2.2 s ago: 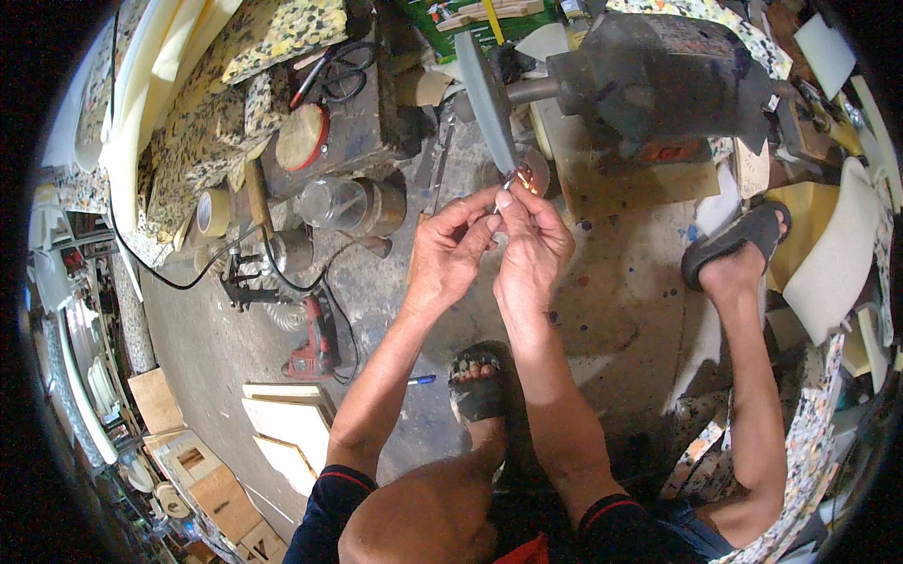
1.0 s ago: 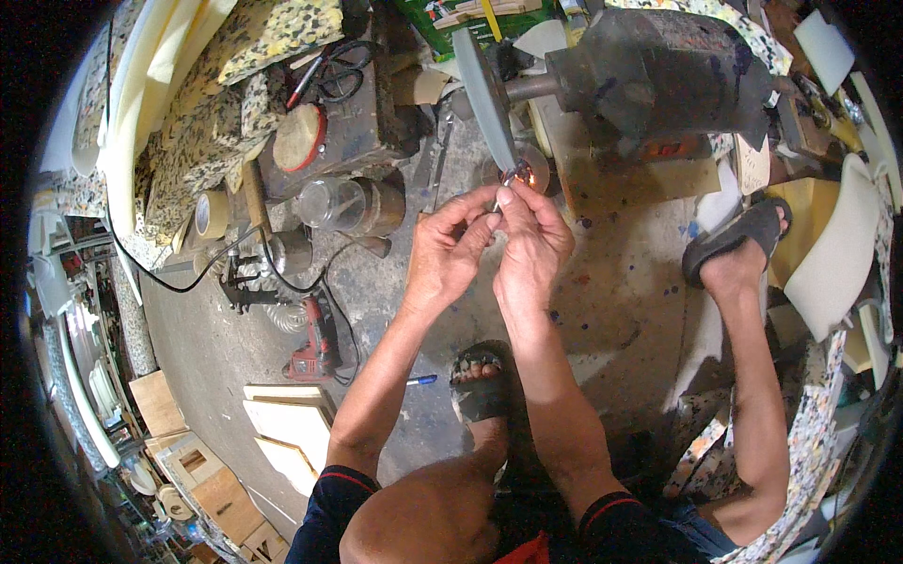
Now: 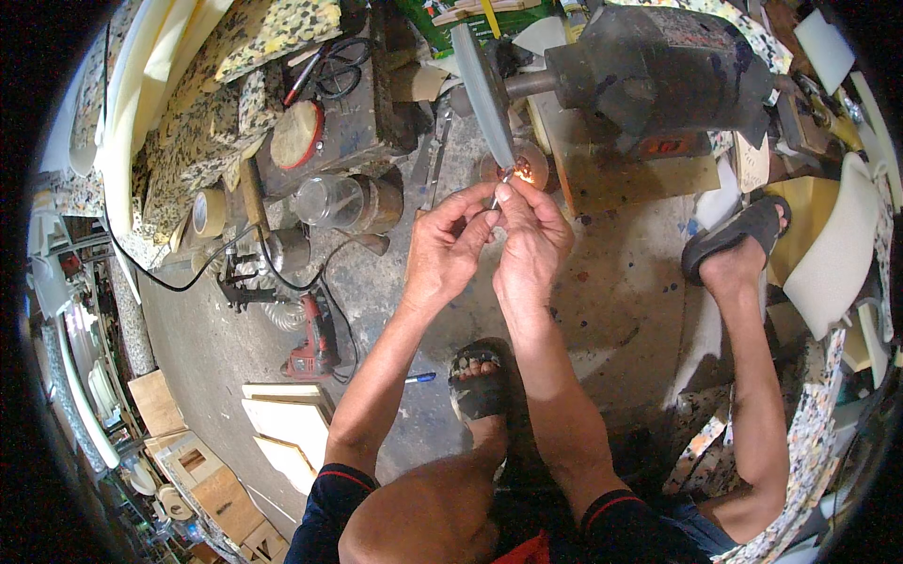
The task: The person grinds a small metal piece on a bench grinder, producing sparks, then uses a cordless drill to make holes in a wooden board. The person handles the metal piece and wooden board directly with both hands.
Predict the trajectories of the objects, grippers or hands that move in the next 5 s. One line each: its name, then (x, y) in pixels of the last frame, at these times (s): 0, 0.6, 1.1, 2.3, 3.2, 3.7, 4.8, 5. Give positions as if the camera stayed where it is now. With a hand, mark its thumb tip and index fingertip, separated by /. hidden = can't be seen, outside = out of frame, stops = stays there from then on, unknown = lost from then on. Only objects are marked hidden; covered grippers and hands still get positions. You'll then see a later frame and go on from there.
small steel drill bit: (502, 188) (500, 187) (495, 195) (467, 233) (499, 189) stops
left hand: (497, 215)/(497, 186) (494, 216)/(495, 185) (491, 227)/(489, 196) (460, 260)/(455, 230) (485, 222)/(486, 190) stops
right hand: (506, 189)/(508, 178) (506, 187)/(507, 177) (498, 198)/(501, 187) (475, 238)/(476, 222) (503, 196)/(506, 182) stops

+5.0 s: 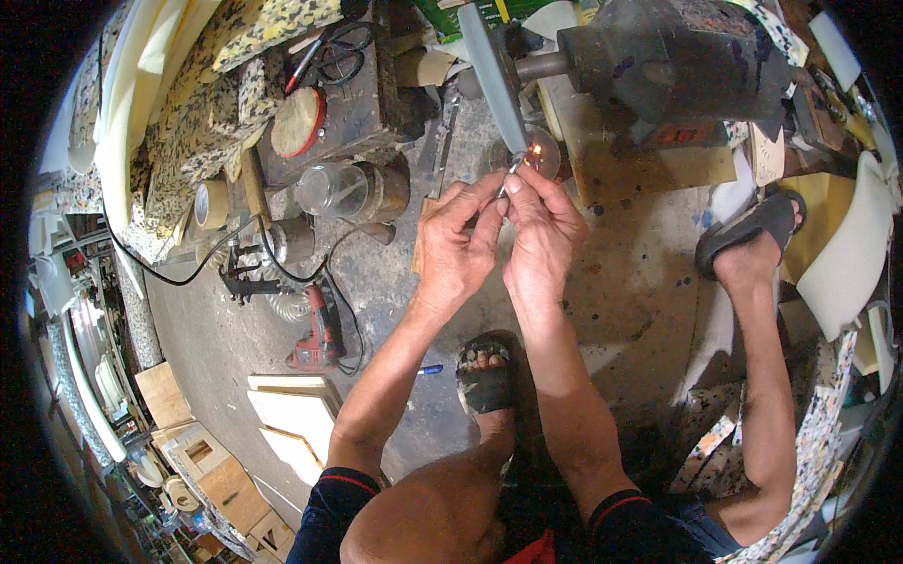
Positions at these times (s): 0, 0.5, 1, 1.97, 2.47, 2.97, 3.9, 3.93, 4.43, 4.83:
small steel drill bit: (511, 175) (512, 176) (507, 176) (510, 208) (511, 188) (511, 184) stops
left hand: (499, 205)/(500, 173) (500, 206)/(501, 174) (494, 208)/(493, 178) (506, 246)/(502, 206) (506, 224)/(504, 188) (504, 215)/(506, 182) (504, 218)/(504, 185) (504, 217)/(504, 184) stops
right hand: (512, 180)/(516, 165) (516, 180)/(518, 165) (509, 184)/(511, 169) (509, 217)/(515, 197) (513, 194)/(521, 173) (513, 188)/(519, 170) stops

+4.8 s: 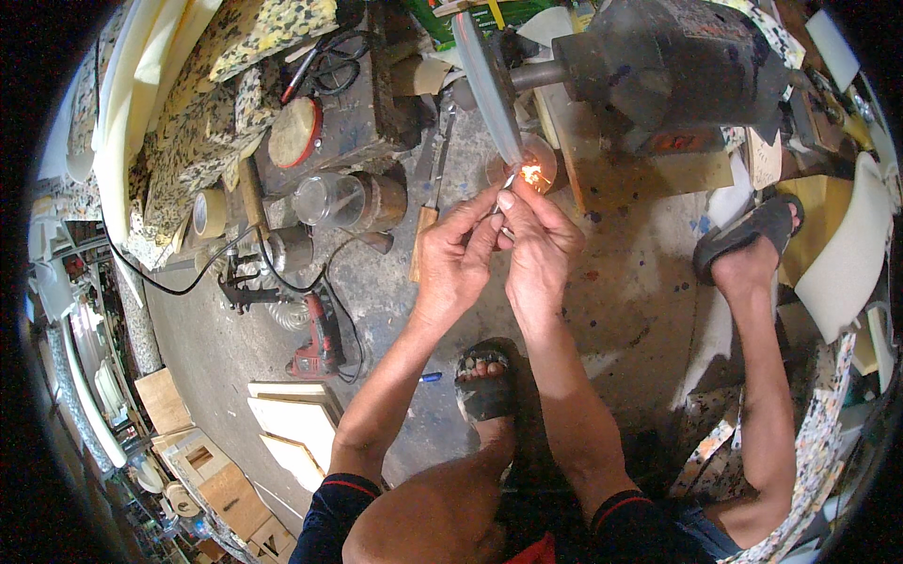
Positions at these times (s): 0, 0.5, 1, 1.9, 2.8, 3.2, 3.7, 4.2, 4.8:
small steel drill bit: (506, 189) (507, 190) (510, 189) (509, 189) (466, 252) (440, 253) (417, 260) (408, 261) (424, 261)
left hand: (501, 221)/(502, 187) (499, 220)/(500, 187) (502, 221)/(503, 187) (503, 220)/(503, 186) (459, 278)/(448, 250) (437, 282)/(420, 263) (417, 276)/(397, 263) (414, 277)/(392, 268) (428, 300)/(424, 270)
right hand: (508, 196)/(512, 178) (508, 196)/(513, 178) (510, 196)/(514, 177) (511, 193)/(516, 173) (468, 266)/(469, 238) (445, 273)/(442, 251) (427, 271)/(415, 250) (415, 274)/(404, 254) (426, 277)/(431, 260)

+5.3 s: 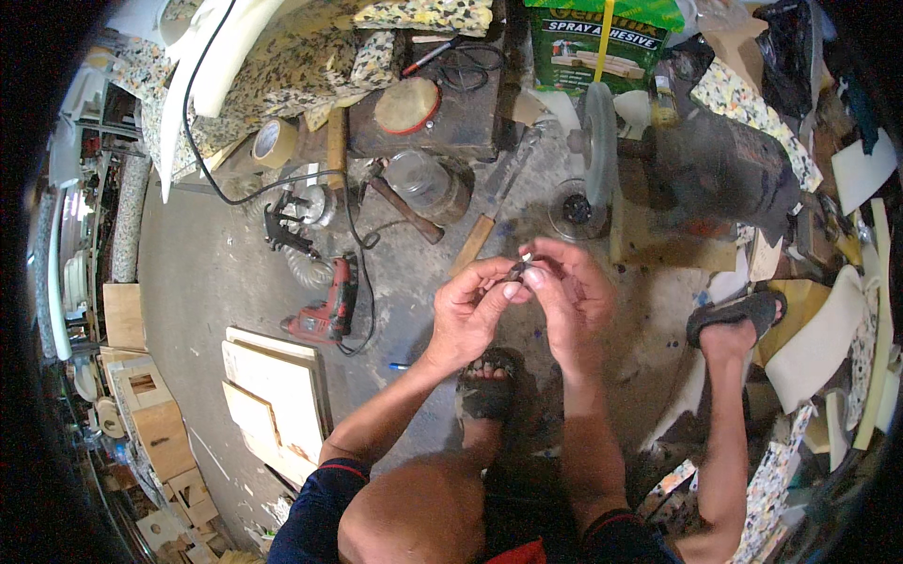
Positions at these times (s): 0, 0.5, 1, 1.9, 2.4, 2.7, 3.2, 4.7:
small steel drill bit: (518, 268) (530, 281) (532, 291) (554, 281) (565, 262) (571, 241) (578, 225) (577, 219)
left hand: (512, 287)/(516, 267) (518, 296)/(524, 279) (520, 303)/(520, 288) (544, 302)/(544, 283) (552, 285)/(551, 268) (561, 265)/(558, 251) (567, 250)/(569, 240) (563, 241)/(565, 235)
right hand: (532, 271)/(531, 251) (551, 274)/(553, 266) (561, 288)/(564, 286) (551, 290)/(552, 272) (564, 270)/(567, 257) (568, 249)/(573, 239) (576, 233)/(575, 225) (575, 224)/(575, 218)

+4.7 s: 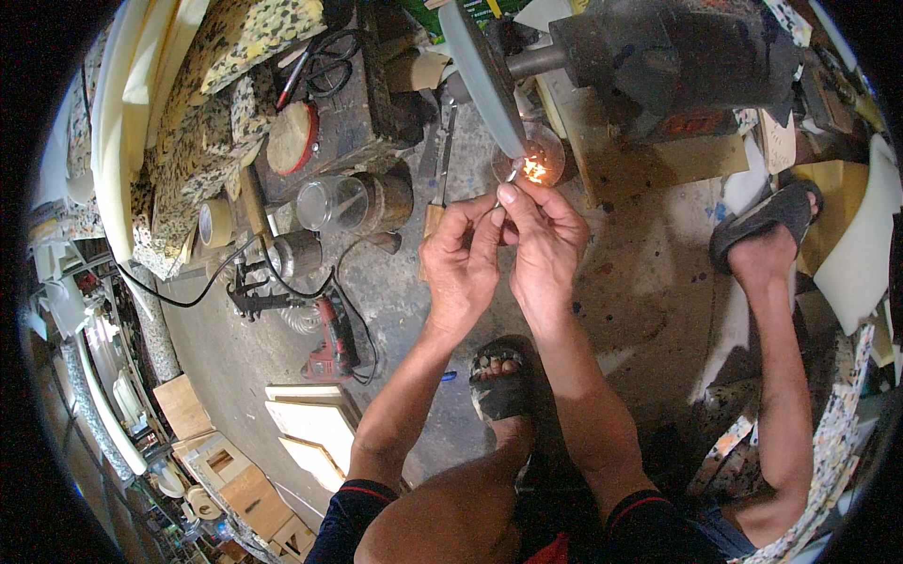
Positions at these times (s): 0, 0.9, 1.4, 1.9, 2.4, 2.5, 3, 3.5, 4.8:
small steel drill bit: (509, 180) (506, 181) (504, 185) (513, 202) (515, 194) (513, 193) (510, 189) stops
left hand: (501, 214)/(501, 205) (499, 215)/(500, 203) (497, 222)/(497, 210) (505, 242)/(498, 225) (509, 231)/(505, 209) (510, 231)/(506, 205) (506, 228)/(504, 201) (507, 223)/(504, 198) (502, 222)/(500, 198)
right hand: (508, 188)/(508, 179) (506, 188)/(506, 179) (503, 195)/(503, 186) (510, 214)/(516, 205) (514, 205)/(520, 190) (514, 203)/(519, 187) (510, 199)/(514, 185) (511, 195)/(515, 180) (508, 192)/(511, 179)

